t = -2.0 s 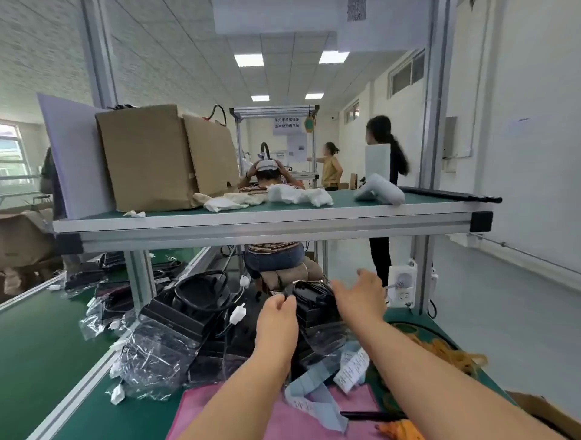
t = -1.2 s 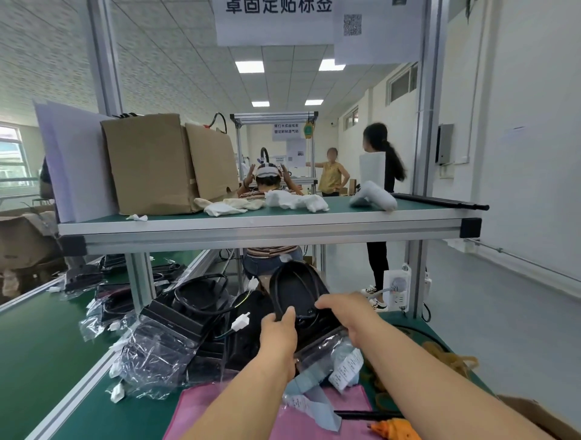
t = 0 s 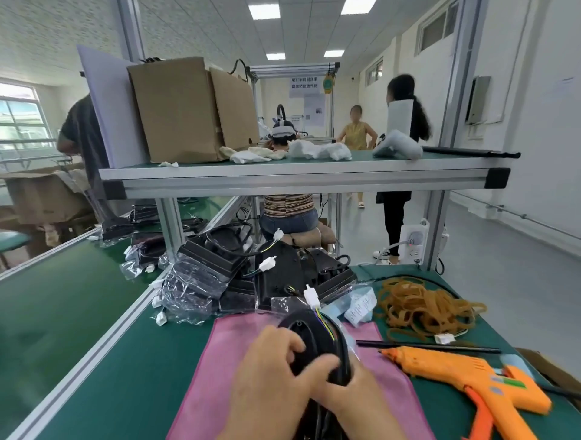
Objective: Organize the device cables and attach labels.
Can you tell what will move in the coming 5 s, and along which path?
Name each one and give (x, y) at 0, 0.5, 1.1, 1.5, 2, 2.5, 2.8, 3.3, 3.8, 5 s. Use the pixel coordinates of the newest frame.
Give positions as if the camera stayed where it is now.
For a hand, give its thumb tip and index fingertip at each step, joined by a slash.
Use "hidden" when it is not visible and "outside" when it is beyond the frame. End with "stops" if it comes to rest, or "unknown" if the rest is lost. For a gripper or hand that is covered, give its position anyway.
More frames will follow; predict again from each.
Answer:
black tail light with cable: (316, 367) (316, 365) (309, 369) (323, 360) (334, 342) (318, 345) (315, 344) (305, 336) (311, 357) (293, 398)
left hand: (338, 364)/(307, 357) (255, 329)/(264, 339) (282, 329)/(279, 313) (288, 368)/(286, 365) (320, 417)/(305, 409) (313, 367)/(311, 359) (318, 381)/(315, 361) (306, 383)/(299, 396) (285, 336)/(276, 318) (287, 356)/(284, 344)
right hand: (303, 394)/(302, 347) (318, 362)/(318, 345) (311, 353)/(313, 337) (328, 341)/(322, 342) (340, 318)/(333, 320) (319, 321)/(318, 327) (319, 324)/(318, 324) (306, 337)/(307, 329) (320, 360)/(315, 338) (295, 394)/(285, 395)

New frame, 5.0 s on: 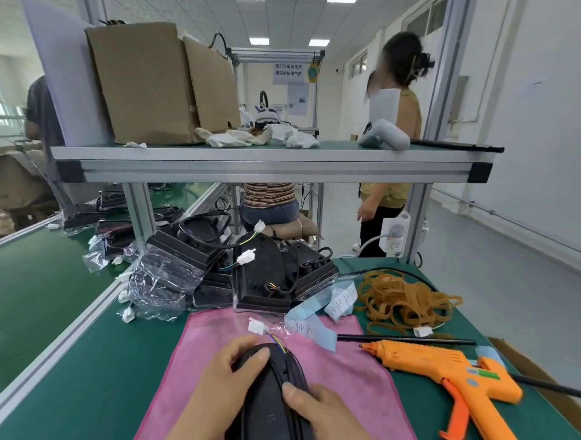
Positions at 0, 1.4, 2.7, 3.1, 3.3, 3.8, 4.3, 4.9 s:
black tail light with cable: (271, 404) (276, 408) (276, 408) (272, 421) (277, 421) (270, 413) (273, 405) (269, 406)
light blue label strip: (320, 310) (318, 319) (303, 325) (318, 313) stops
small white label: hidden (306, 303) (263, 378) (264, 394) stops
left hand: (265, 355)/(263, 342) (304, 312)/(306, 303) (259, 379)/(248, 352) (259, 386)/(250, 356) (260, 375)/(257, 349) (279, 409)/(242, 365) (269, 392)/(248, 375) (254, 348)/(245, 332)
right hand: (273, 396)/(262, 397) (308, 314)/(309, 296) (308, 324)/(302, 306) (275, 363)/(268, 353) (272, 368)/(270, 354) (266, 385)/(272, 359) (354, 304)/(349, 313) (331, 307)/(338, 317)

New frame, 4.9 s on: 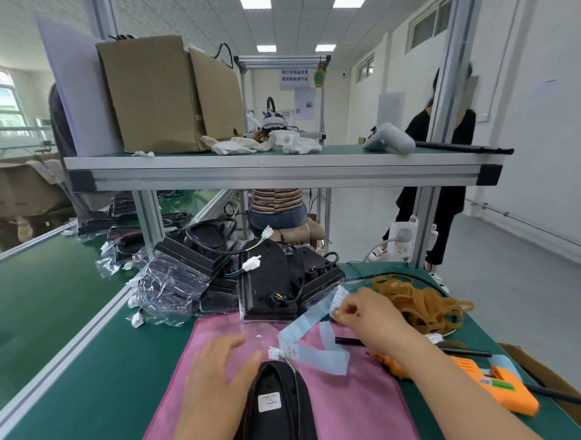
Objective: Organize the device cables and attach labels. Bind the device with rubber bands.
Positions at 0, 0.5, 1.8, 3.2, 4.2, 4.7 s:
black tail light with cable: (277, 413) (277, 413) (270, 389) (279, 394) stops
small white label: (270, 402) (270, 402) (268, 377) (273, 380) (281, 376) (281, 383)
tan rubber band: hidden (249, 380) (187, 332) (263, 342) (295, 348) (315, 363)
left hand: (260, 354)/(250, 338) (255, 326)/(247, 357) (196, 314)/(201, 332) (289, 367)/(291, 299) (286, 369)/(302, 304) (285, 369)/(300, 312)
right hand: (337, 313)/(344, 324) (282, 333)/(300, 345) (276, 373)/(275, 311) (269, 388)/(266, 292) (306, 308)/(311, 309) (333, 339)/(358, 344)

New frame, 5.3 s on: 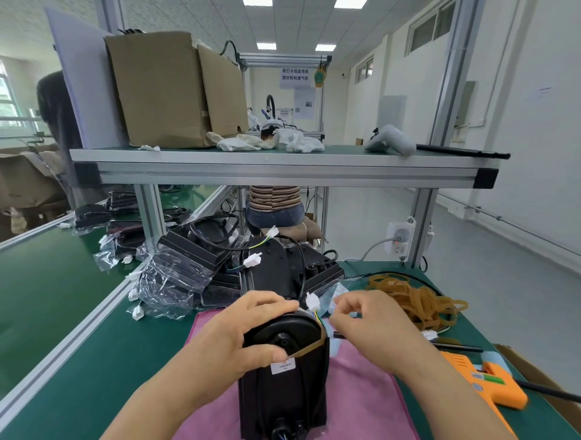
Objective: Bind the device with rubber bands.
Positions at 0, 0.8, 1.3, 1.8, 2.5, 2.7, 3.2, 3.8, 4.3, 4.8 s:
black tail light with cable: (285, 379) (278, 355) (301, 365) (289, 358) (272, 387) (268, 387) (276, 393) (277, 391) (277, 366) (276, 363)
small white label: (283, 365) (310, 333) (302, 328) hidden hidden hidden hidden hidden hidden hidden
tan rubber band: (310, 347) (300, 304) (297, 315) hidden hidden hidden hidden hidden hidden hidden
tan rubber band: hidden hidden hidden hidden hidden (375, 299) (293, 327) (210, 332) (198, 315) (236, 321)
left hand: (288, 352)/(301, 301) (234, 319)/(255, 314) (284, 363)/(295, 301) (285, 372)/(285, 334) (269, 367)/(262, 342) (258, 357)/(234, 375) (286, 305)/(296, 303) (208, 328)/(225, 319) (205, 305)/(223, 316) (262, 335)/(266, 283)
right hand: (335, 319)/(337, 328) (315, 323)/(299, 290) (298, 314)/(276, 326) (320, 340)/(323, 336) (380, 309)/(370, 308) (382, 301)/(372, 300) (300, 311)/(296, 309) (284, 356)/(299, 368) (287, 337)/(286, 321) (290, 348)/(288, 319)

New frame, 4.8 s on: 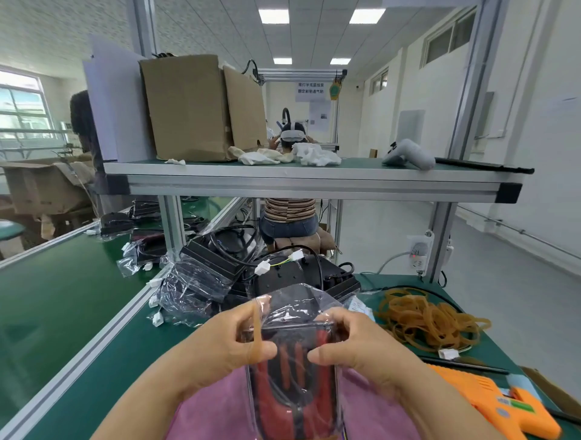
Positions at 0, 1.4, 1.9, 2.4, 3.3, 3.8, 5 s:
black tail light with cable: (295, 377) (299, 380) (311, 381) (305, 381) (301, 369) (299, 377) (287, 407)
small white label: hidden hidden hidden hidden hidden (292, 335) (285, 379)
tan rubber band: hidden hidden hidden hidden hidden (290, 322) (291, 364)
tan rubber band: (257, 332) (314, 352) (326, 368) (317, 380) (301, 377) (293, 375) (287, 423)
left hand: (282, 347)/(286, 295) (295, 362)/(308, 304) (306, 365)/(321, 304) (295, 383)/(290, 314) (298, 393)/(304, 335) (267, 348)/(280, 349) (273, 364)/(275, 366)
right hand: (309, 362)/(307, 332) (336, 309)/(328, 322) (344, 333)/(331, 324) (350, 361)/(328, 348) (304, 340)/(297, 349) (317, 366)/(325, 326) (366, 380)/(370, 361)

